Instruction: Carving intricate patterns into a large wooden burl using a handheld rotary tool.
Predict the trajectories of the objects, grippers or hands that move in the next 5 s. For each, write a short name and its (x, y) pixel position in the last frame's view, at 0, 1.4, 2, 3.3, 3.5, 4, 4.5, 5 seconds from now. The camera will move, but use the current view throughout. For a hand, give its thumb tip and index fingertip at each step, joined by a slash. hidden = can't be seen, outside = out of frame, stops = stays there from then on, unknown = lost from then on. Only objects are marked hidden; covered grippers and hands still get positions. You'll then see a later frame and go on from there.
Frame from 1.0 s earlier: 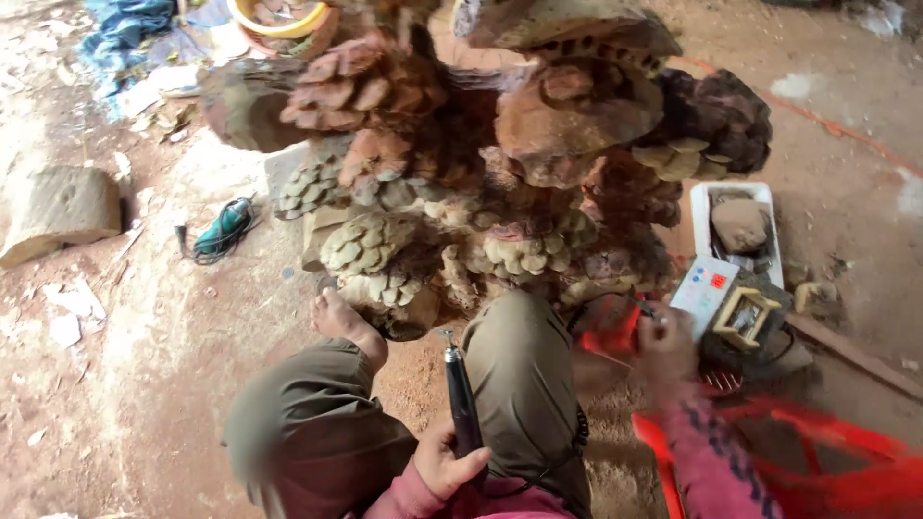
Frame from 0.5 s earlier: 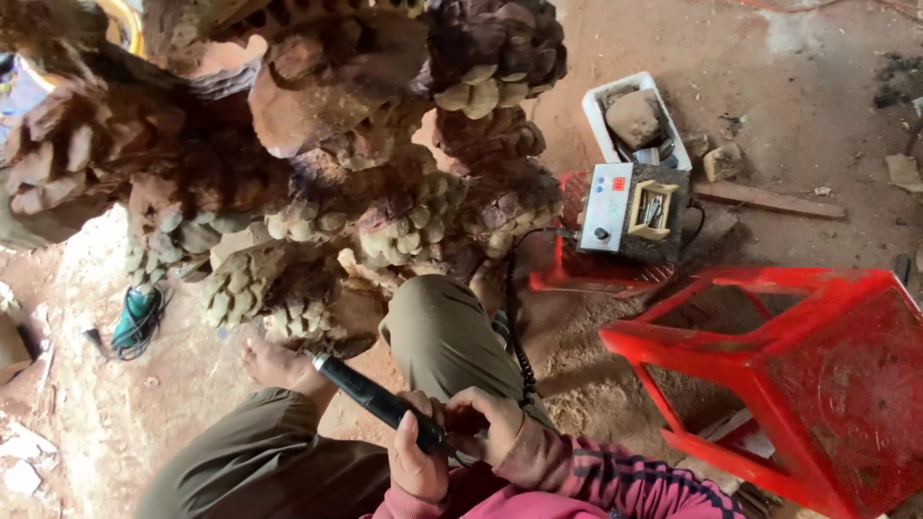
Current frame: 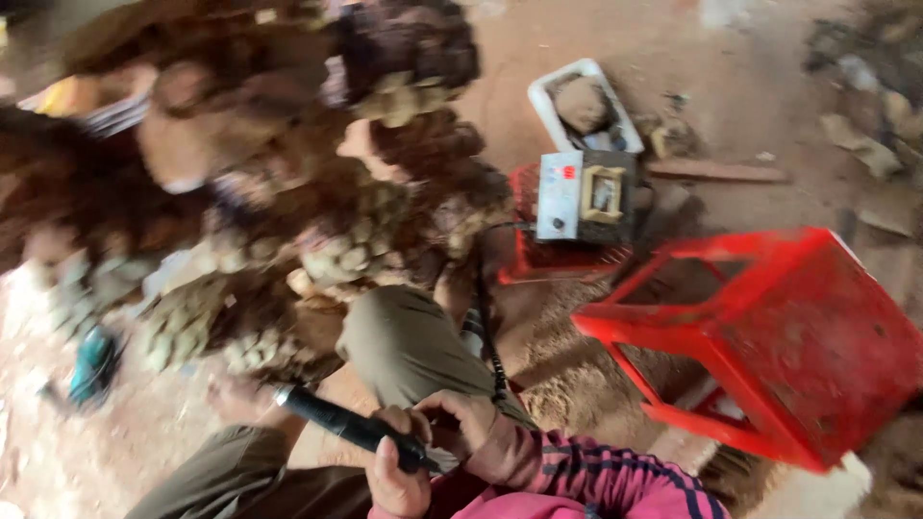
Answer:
black rotary tool handpiece: (350, 427) (373, 421) (361, 413) (372, 451) (386, 456) (424, 493) (466, 447) (512, 398)
small metal carving bit: hidden (616, 278) hidden (388, 414) (402, 415) (383, 420) (409, 414) (450, 413)
left hand: (387, 441)/(401, 437) (414, 436)/(426, 433) (402, 429)/(413, 426) (403, 446)/(393, 444) (403, 438)/(404, 434) (404, 458)/(395, 427) (401, 415)/(408, 409) (437, 401)/(448, 390)
right hand: (429, 440)/(415, 412) (633, 283)/(630, 276) (616, 230)/(616, 231) (382, 502)/(389, 518) (405, 443)/(353, 491) (443, 480)/(411, 495) (473, 458)/(448, 467) (463, 424)/(470, 421)

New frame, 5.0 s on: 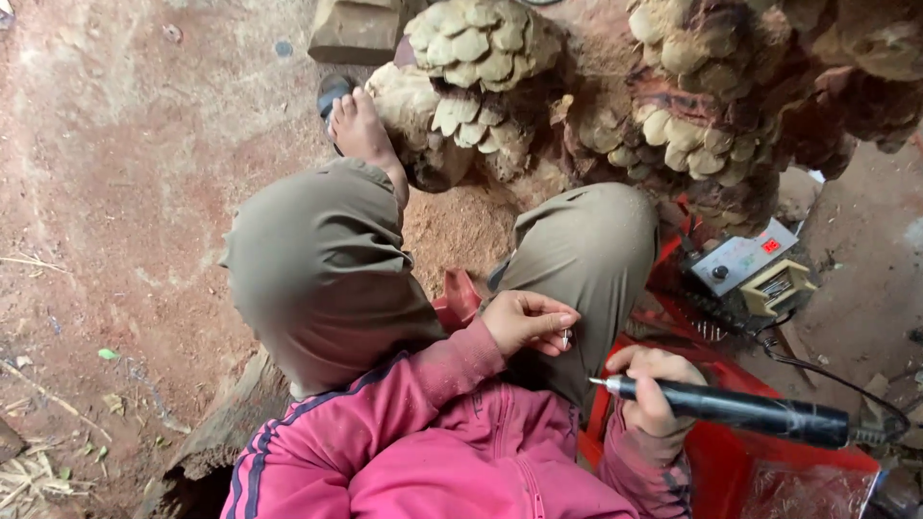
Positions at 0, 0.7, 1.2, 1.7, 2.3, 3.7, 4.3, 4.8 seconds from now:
black rotary tool handpiece: (728, 408) (666, 409) (666, 404) (672, 406) (668, 390) (662, 385) (662, 386) (670, 390)
right hand: (640, 378)/(635, 377) (588, 364)/(592, 361) (587, 358)/(590, 356) (593, 359)/(596, 358) (590, 346)/(595, 351) stops

